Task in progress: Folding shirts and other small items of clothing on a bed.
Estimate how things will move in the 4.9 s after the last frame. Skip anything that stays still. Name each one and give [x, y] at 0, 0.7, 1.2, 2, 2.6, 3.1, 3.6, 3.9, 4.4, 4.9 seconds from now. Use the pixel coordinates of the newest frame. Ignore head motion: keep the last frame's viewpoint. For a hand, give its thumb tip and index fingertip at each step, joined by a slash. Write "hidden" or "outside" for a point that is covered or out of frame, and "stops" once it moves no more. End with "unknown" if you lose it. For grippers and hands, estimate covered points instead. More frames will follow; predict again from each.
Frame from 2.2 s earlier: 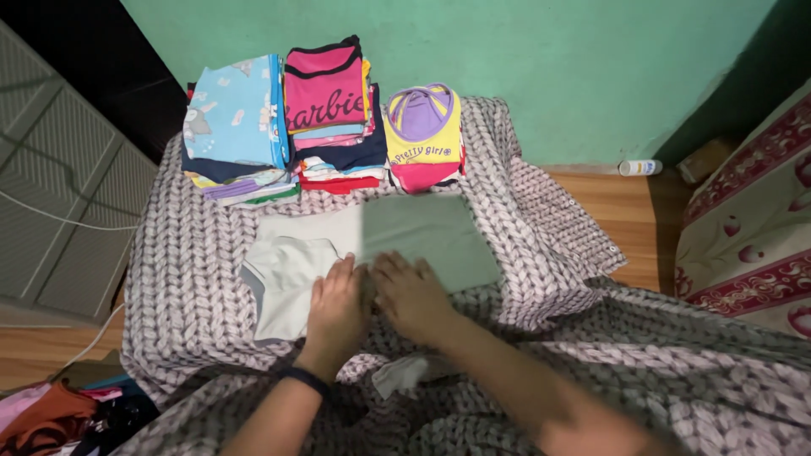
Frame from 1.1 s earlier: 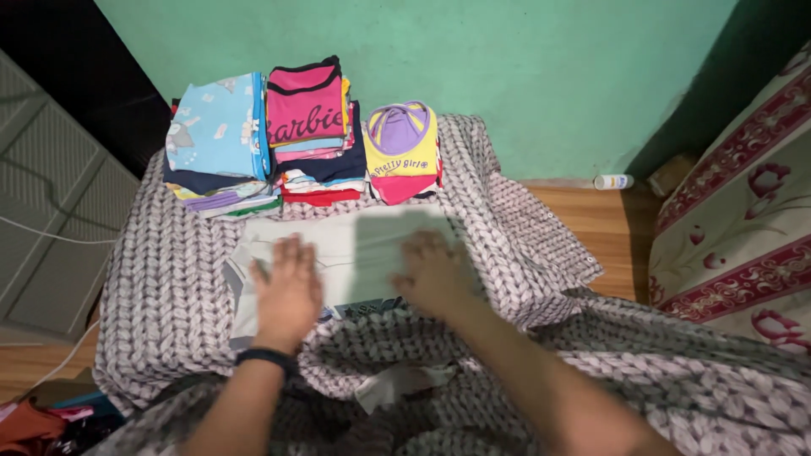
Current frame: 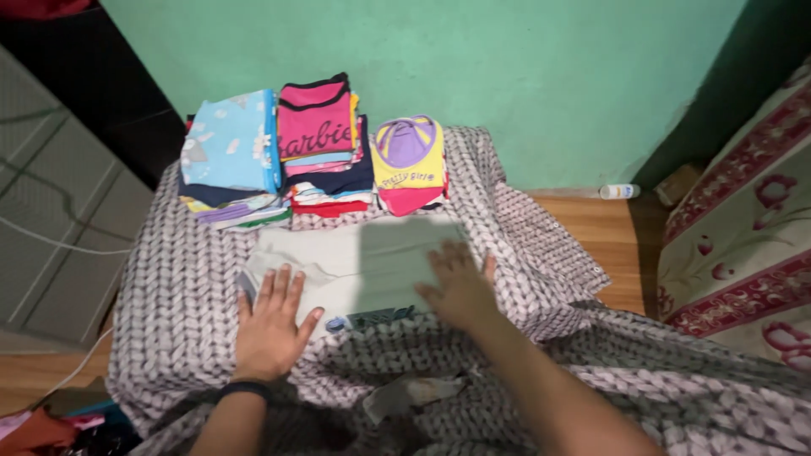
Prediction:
light grey printed T-shirt: [365, 272] [351, 276] [358, 269] [358, 267] [352, 266] [352, 278] [356, 295] stops
left hand: [319, 312]/[298, 272] [265, 296]/[275, 290] [239, 279]/[266, 285] [261, 294]/[246, 274] [272, 297]/[256, 275] [307, 321]/[293, 284] [275, 270]/[252, 264] [268, 248]/[284, 250] [268, 250]/[245, 251] [262, 252]/[280, 260]
right hand: [417, 287]/[433, 250] [314, 274]/[321, 272] [306, 287]/[296, 269] [311, 302]/[314, 290] [330, 297]/[333, 285] [402, 282]/[411, 245] [425, 239]/[420, 220] [414, 251]/[416, 234] [435, 226]/[440, 204] [393, 271]/[397, 256]

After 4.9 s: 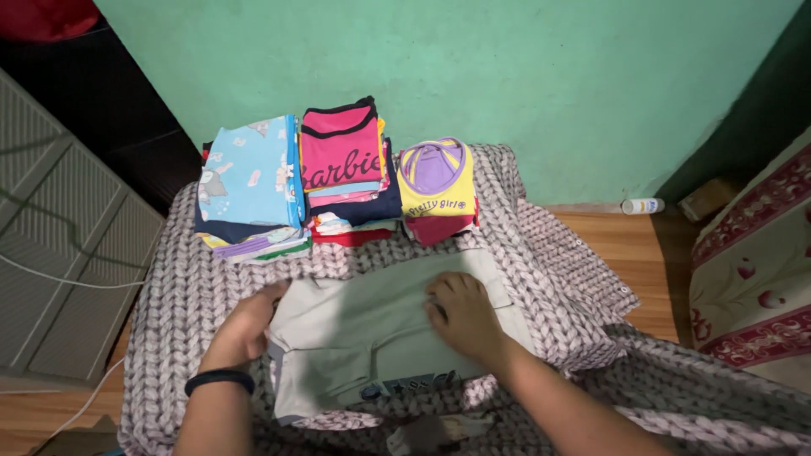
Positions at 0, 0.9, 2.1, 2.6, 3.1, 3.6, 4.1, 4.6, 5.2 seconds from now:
light grey printed T-shirt: [393, 329] [391, 326] [391, 326] [403, 329] [397, 330] [400, 353] [399, 345] [410, 347] [400, 349]
left hand: [286, 285]/[304, 291] [275, 300]/[257, 293] [321, 303]/[297, 276] [307, 293]/[293, 290] [292, 294]/[292, 288] [292, 370]/[287, 357] [415, 378]/[404, 321] [411, 387]/[405, 338] [310, 347]/[288, 351]
right hand: [429, 308]/[432, 291] [430, 307]/[433, 282] [444, 285]/[450, 249] [467, 284]/[466, 269] [490, 269]/[494, 259] [518, 343]/[505, 326] [420, 338]/[420, 308] [473, 332]/[489, 291] [392, 337]/[398, 331]

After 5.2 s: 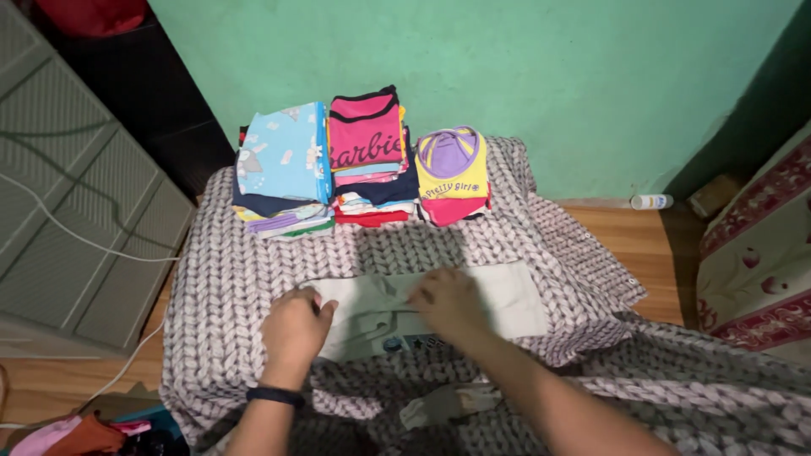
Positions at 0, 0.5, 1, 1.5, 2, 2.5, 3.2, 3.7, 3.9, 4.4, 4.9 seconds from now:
light grey printed T-shirt: [418, 309] [417, 305] [420, 305] [419, 304] [431, 307] [429, 304] [400, 308] [393, 311] [390, 311] [396, 297] [400, 316]
left hand: [335, 303]/[315, 306] [323, 319]/[310, 304] [327, 294]/[313, 287] [374, 320]/[360, 286] [376, 322]/[359, 281] [407, 299]/[382, 263] [408, 293]/[399, 276] [460, 353]/[439, 298] [459, 357]/[436, 305] [438, 350]/[442, 297] [459, 361]/[474, 321]
right hand: [410, 297]/[416, 294] [384, 304]/[392, 296] [380, 302]/[391, 286] [381, 314]/[389, 283] [506, 284]/[520, 254] [511, 280]/[526, 272] [439, 301]/[428, 288] [432, 303]/[427, 276] [430, 297]/[425, 271] [461, 311]/[463, 281] [459, 282]/[448, 300]

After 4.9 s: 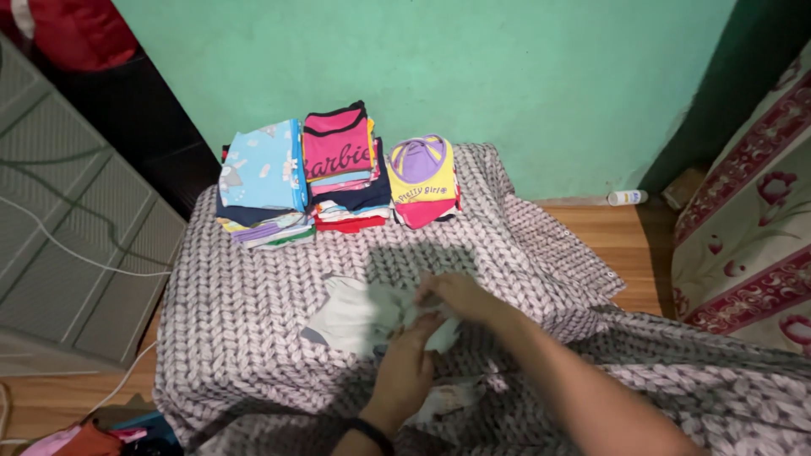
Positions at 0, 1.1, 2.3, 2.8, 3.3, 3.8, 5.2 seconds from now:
light grey printed T-shirt: [374, 317] [345, 292] [347, 305] [375, 293] [388, 301] [390, 305] [417, 162]
left hand: [430, 355]/[442, 316] [354, 325]/[326, 302] [399, 330]/[376, 288] [364, 294]/[368, 278] [368, 313]/[354, 302] [363, 314]/[362, 315] [387, 306]/[359, 281]
right hand: [430, 281]/[422, 299] [336, 312]/[330, 299] [409, 307]/[408, 288] [402, 313]/[364, 341] [418, 281]/[422, 267] [413, 285]/[410, 294] [398, 166]/[405, 132]

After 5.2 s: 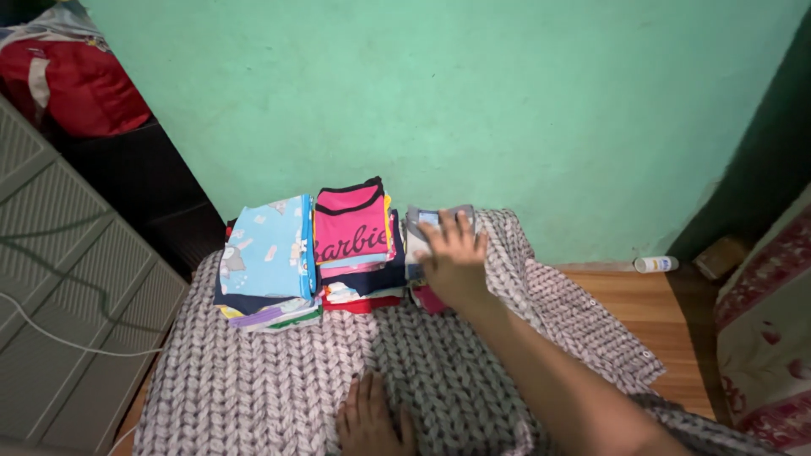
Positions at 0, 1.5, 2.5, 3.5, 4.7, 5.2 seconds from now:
small white garment: hidden outside outside outside outside [340, 400]
left hand: [403, 405]/[374, 375] [225, 429]/[180, 424] outside outside outside [252, 390]/[273, 399]
right hand: [417, 253]/[425, 221] [288, 415]/[272, 341] outside outside outside/[95, 451] [415, 306]/[403, 307]

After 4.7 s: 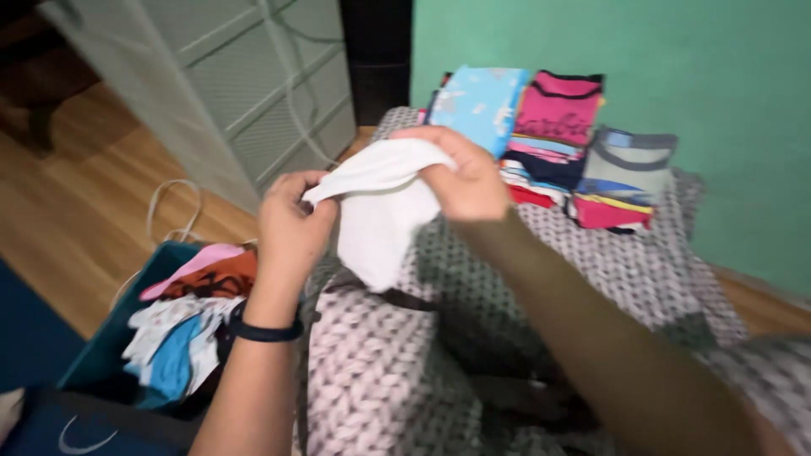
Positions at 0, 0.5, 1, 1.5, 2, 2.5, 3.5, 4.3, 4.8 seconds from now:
small white garment: [378, 203] [522, 218] [573, 264] [576, 291] [557, 244] [575, 279] [577, 288] [573, 262] [578, 259]
left hand: [328, 194]/[327, 179] [460, 179]/[464, 198] [504, 213]/[501, 207] [570, 248]/[570, 260] [503, 204]/[516, 206] [563, 262]/[565, 231] [555, 247]/[562, 242] [572, 220]/[593, 226] [586, 230]/[596, 223]
right hand: [417, 161]/[398, 141] [632, 173]/[611, 174] [627, 216]/[616, 225] [590, 233]/[571, 230] [638, 217]/[623, 226] [612, 229]/[596, 236] [588, 266]/[584, 245] [608, 255]/[596, 246] [583, 265]/[580, 257]

